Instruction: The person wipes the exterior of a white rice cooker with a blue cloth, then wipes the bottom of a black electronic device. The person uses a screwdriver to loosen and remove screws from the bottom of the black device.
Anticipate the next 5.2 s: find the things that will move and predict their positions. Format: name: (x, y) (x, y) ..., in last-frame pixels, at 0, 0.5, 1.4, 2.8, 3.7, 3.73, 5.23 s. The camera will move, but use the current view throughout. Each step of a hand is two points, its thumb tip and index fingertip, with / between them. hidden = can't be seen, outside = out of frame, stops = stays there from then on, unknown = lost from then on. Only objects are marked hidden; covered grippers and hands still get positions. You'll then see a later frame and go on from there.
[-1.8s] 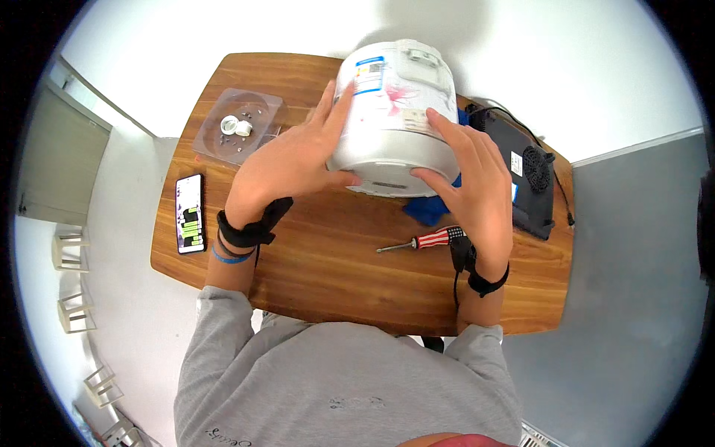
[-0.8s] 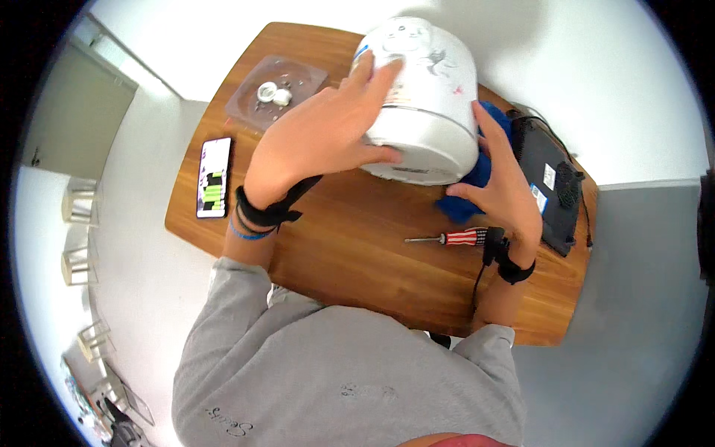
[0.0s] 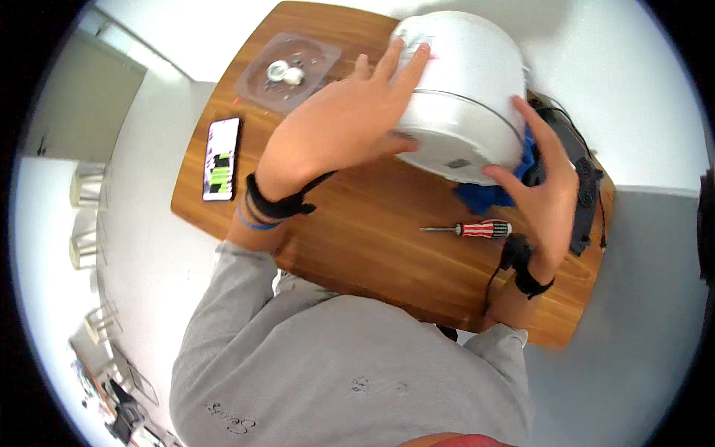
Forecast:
left hand: (410, 137)/(429, 50) (417, 130)/(446, 51) (429, 137)/(452, 54) (403, 164)/(457, 67) (368, 182)/(452, 65) (363, 185)/(449, 65) (413, 145)/(459, 65)
right hand: (490, 169)/(517, 104) (469, 167)/(504, 92) (471, 171)/(497, 91) (471, 186)/(491, 174) (464, 212)/(469, 168) (464, 215)/(467, 172) (484, 161)/(512, 105)

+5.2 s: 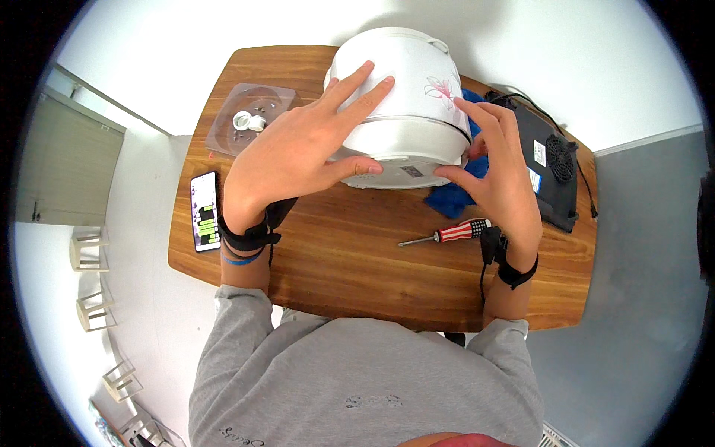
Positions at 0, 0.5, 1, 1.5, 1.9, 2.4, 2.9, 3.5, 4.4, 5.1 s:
left hand: (370, 168)/(393, 83) (375, 173)/(403, 87) (382, 164)/(405, 91) (385, 169)/(399, 85) (390, 172)/(403, 86) (402, 166)/(403, 80) (408, 164)/(413, 78) (410, 161)/(414, 76) (402, 151)/(411, 74) (395, 164)/(409, 76)
right hand: (442, 167)/(455, 106) (440, 170)/(440, 103) (440, 168)/(427, 124) (436, 173)/(420, 126) (427, 167)/(425, 123) (430, 167)/(405, 132) (437, 156)/(414, 124) (434, 157)/(416, 120) (430, 151)/(412, 116) (425, 154)/(450, 91)

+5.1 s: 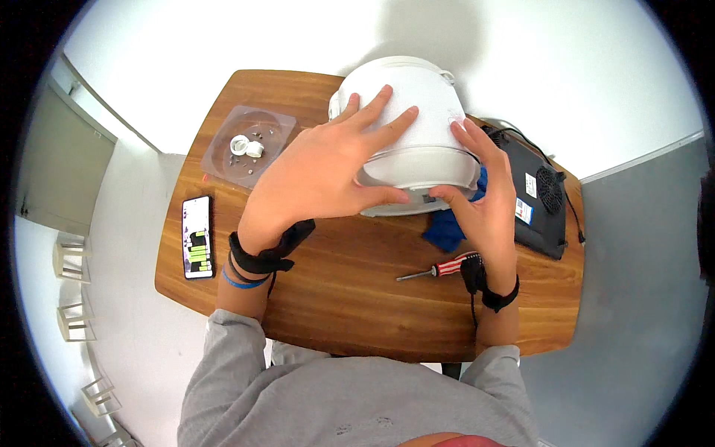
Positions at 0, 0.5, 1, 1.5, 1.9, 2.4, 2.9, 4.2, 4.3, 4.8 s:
white rice cooker: (406, 134) (402, 138) (403, 138) (408, 140) (408, 140) (411, 145) (404, 156) (396, 169) (394, 167) (391, 173)
left hand: (399, 200)/(417, 112) (375, 205)/(409, 117) (386, 197)/(416, 113) (391, 190)/(400, 113) (405, 183)/(412, 105) (412, 179)/(413, 118) (369, 146)/(348, 75) (353, 203)/(356, 106) (349, 204)/(352, 108) (337, 211)/(338, 115)
right hand: (428, 190)/(456, 128) (433, 197)/(451, 130) (439, 185)/(458, 128) (422, 198)/(457, 130) (424, 194)/(460, 128) (448, 197)/(466, 128) (474, 154)/(480, 122) (433, 204)/(479, 160) (428, 209)/(476, 162) (416, 253)/(464, 167)

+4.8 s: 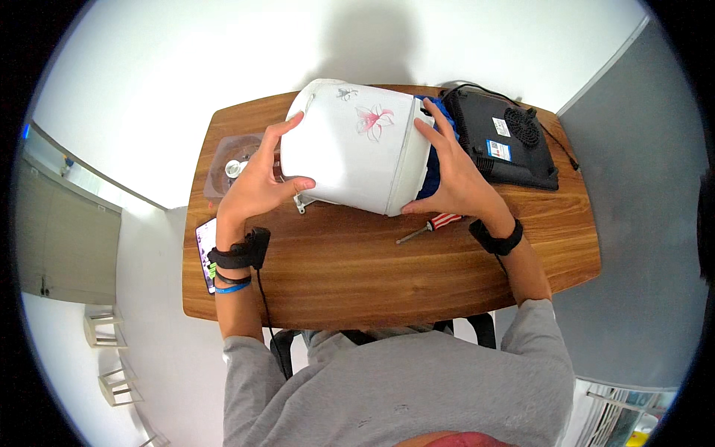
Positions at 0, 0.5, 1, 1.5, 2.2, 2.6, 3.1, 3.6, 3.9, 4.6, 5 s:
white rice cooker: (355, 146) (355, 150) (355, 150) (363, 139) (362, 126) (353, 124) (343, 131) (340, 123) (339, 118) (360, 112) (348, 118)
left hand: (321, 191)/(301, 115) (316, 189)/(302, 115) (316, 185)/(300, 114) (331, 98)/(314, 82) (332, 87)/(313, 74) (314, 98)/(306, 78) (306, 104)/(304, 75) (335, 180)/(350, 102) (328, 172)/(347, 97) (342, 180)/(350, 88) (345, 189)/(351, 92)
right hand: (404, 212)/(413, 119) (405, 213)/(412, 127) (397, 217)/(408, 128) (380, 200)/(422, 108) (378, 187)/(421, 96) (390, 180)/(401, 98) (403, 168)/(411, 122) (395, 184)/(372, 96) (392, 165)/(366, 94) (415, 171)/(376, 107) (406, 180)/(365, 103)

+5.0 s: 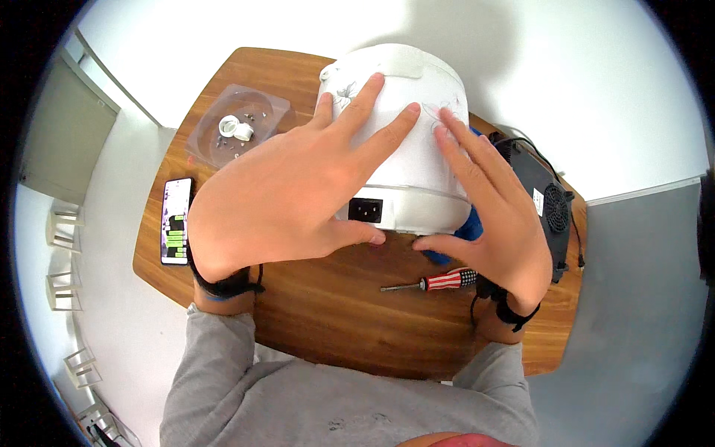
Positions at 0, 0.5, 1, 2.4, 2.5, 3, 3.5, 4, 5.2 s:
white rice cooker: (395, 139) (398, 140) (396, 131) (367, 120) (369, 121) (376, 128) (371, 128) (371, 122) (379, 118)
screwdriver with stars-and-stripes handle: (432, 283) (432, 283) (432, 283) (434, 288) (436, 285) (453, 232) (428, 260) (402, 265) (402, 265)
left hand: (352, 224)/(417, 109) (350, 210)/(424, 115) (343, 201)/(394, 91) (281, 119)/(367, 66) (285, 117)/(367, 65) (340, 147)/(374, 80) (332, 132)/(378, 81) (329, 118)/(380, 74) (332, 98)/(388, 79)
right hand: (429, 242)/(429, 134) (438, 232)/(441, 129) (443, 221)/(444, 114) (433, 290)/(432, 271) (433, 284)/(433, 267) (450, 203)/(447, 191) (419, 240)/(431, 229) (428, 187)/(466, 128) (418, 192)/(440, 166)

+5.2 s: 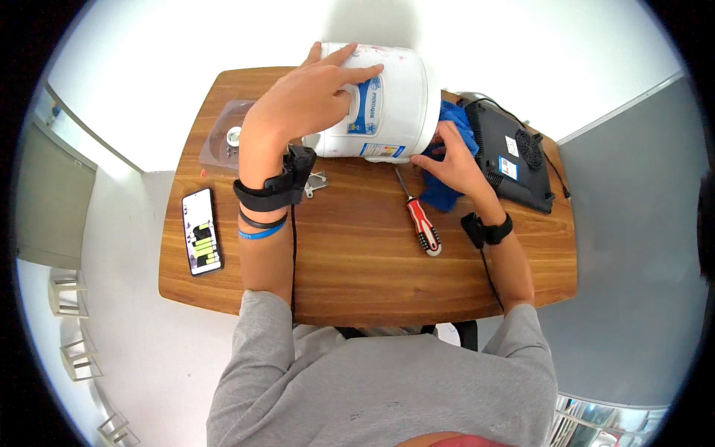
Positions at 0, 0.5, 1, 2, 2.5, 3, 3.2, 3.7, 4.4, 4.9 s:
white rice cooker: (369, 102) (367, 101) (399, 96) (398, 89) (389, 94) (400, 99) (383, 99) (402, 105) (403, 110) (408, 117)
left hand: (333, 89)/(372, 69) (346, 130)/(372, 65) (339, 114)/(364, 53) (343, 123)/(336, 78) (348, 109)/(328, 71) (379, 136)/(395, 101) (429, 171)/(450, 143) (401, 138)/(384, 63) (378, 133)/(370, 114) (377, 176)/(371, 154)
right hand: (412, 157)/(424, 132) (420, 124)/(415, 113) (451, 116)/(449, 94) (430, 102)/(429, 62) (438, 69)/(438, 47) (411, 60)/(390, 35) (422, 66)/(389, 39) (411, 62)/(394, 44) (515, 62)/(526, 43) (525, 138)/(537, 121)

